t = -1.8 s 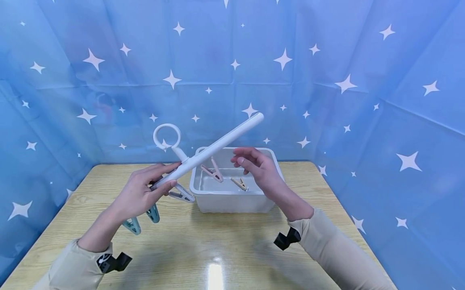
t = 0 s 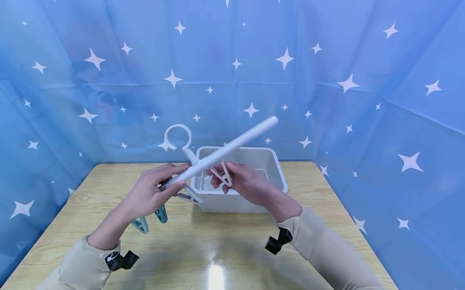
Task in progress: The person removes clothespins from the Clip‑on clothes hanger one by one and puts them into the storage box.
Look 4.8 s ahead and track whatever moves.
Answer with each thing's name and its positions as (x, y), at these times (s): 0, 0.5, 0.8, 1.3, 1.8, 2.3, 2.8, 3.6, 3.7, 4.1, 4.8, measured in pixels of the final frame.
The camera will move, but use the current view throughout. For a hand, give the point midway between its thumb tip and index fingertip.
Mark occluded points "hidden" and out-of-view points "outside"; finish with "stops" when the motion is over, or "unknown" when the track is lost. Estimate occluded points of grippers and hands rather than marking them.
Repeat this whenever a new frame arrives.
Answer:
pale pink clothespin: (225, 177) (226, 176) (227, 175) (227, 174) (225, 163) (229, 161) (228, 161) (236, 159) (237, 159) (241, 160) (244, 162)
right hand: (221, 168) (222, 167) (224, 167) (224, 165) (226, 163) (229, 163) (228, 163) (236, 161) (238, 161) (242, 162) (247, 163)

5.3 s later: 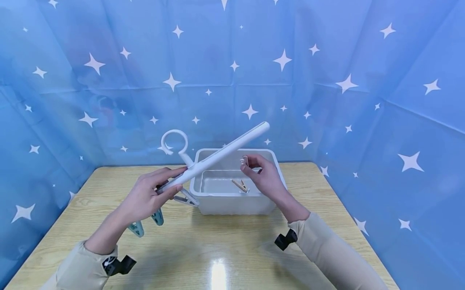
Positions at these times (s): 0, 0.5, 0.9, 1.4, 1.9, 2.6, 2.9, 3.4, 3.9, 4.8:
white clip-on clothes hanger: (195, 170) (196, 170) (195, 170) (192, 169) (191, 168) (191, 168) (191, 168) (192, 169) (193, 172) (196, 180)

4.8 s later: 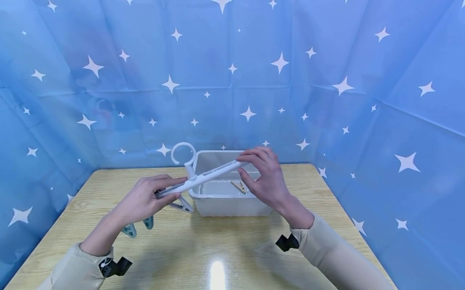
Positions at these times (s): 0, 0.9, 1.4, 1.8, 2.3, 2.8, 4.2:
white clip-on clothes hanger: (195, 181) (196, 190) (198, 194) (199, 194) (200, 193) (201, 192) (212, 174)
light teal clothespin: (130, 231) (131, 230) (134, 228) (134, 229) (135, 226) hidden (144, 183)
dark teal clothespin: (149, 222) (147, 225) (147, 224) (153, 225) (156, 223) (158, 221) (162, 182)
left hand: (189, 189) (190, 195) (192, 198) (192, 199) (193, 198) (193, 196) (194, 201)
right hand: (243, 165) (239, 182) (238, 189) (238, 191) (239, 190) (240, 190) (249, 179)

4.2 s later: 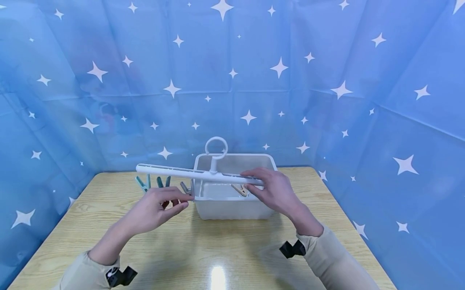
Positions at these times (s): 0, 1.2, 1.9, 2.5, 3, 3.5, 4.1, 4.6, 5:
white clip-on clothes hanger: (212, 176) (221, 159) (224, 157) (224, 158) (222, 159) stops
light teal clothespin: (145, 184) (149, 154) (150, 151) (151, 154) (144, 157) (142, 159) (140, 160) stops
dark teal clothespin: (163, 184) (167, 160) (169, 158) (168, 161) (165, 164) (166, 167) stops
left hand: (195, 203) (185, 193) (164, 166) (153, 157) (150, 151) (148, 152) (145, 153) stops
right hand: (249, 181) (255, 171) (258, 170) (258, 170) (257, 172) stops

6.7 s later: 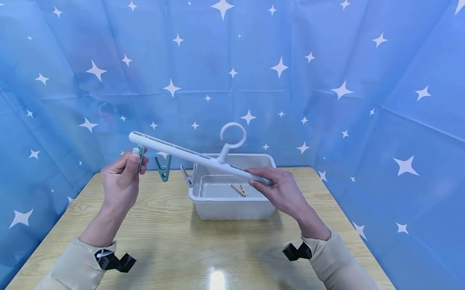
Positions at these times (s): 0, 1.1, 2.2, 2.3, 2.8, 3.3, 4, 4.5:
white clip-on clothes hanger: (219, 164) (219, 165) (224, 157) (224, 157) (225, 158) (226, 158) stops
light teal clothespin: (139, 159) (138, 153) (140, 146) (143, 147) (163, 154) (173, 158) (186, 162) (196, 165)
dark teal clothespin: (163, 170) (164, 174) (169, 161) (169, 161) (169, 162) (170, 161) (170, 164) (171, 166)
left hand: (148, 155) (148, 155) (149, 153) (152, 153) (169, 160) (183, 168) (191, 170) (196, 169)
right hand: (254, 178) (254, 179) (258, 173) (258, 173) (259, 174) (260, 174) stops

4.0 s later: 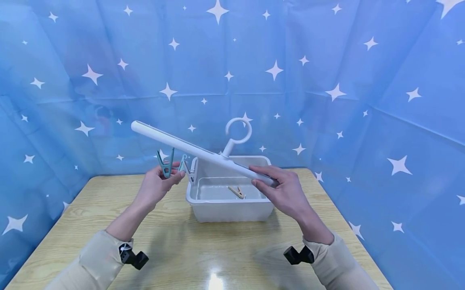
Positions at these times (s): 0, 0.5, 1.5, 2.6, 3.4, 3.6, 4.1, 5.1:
light teal clothespin: (182, 164) (193, 168) (202, 179) hidden hidden hidden hidden hidden
left hand: (188, 173) (193, 171) (199, 176) (186, 166) (176, 159) (173, 158) (170, 158) (167, 158)

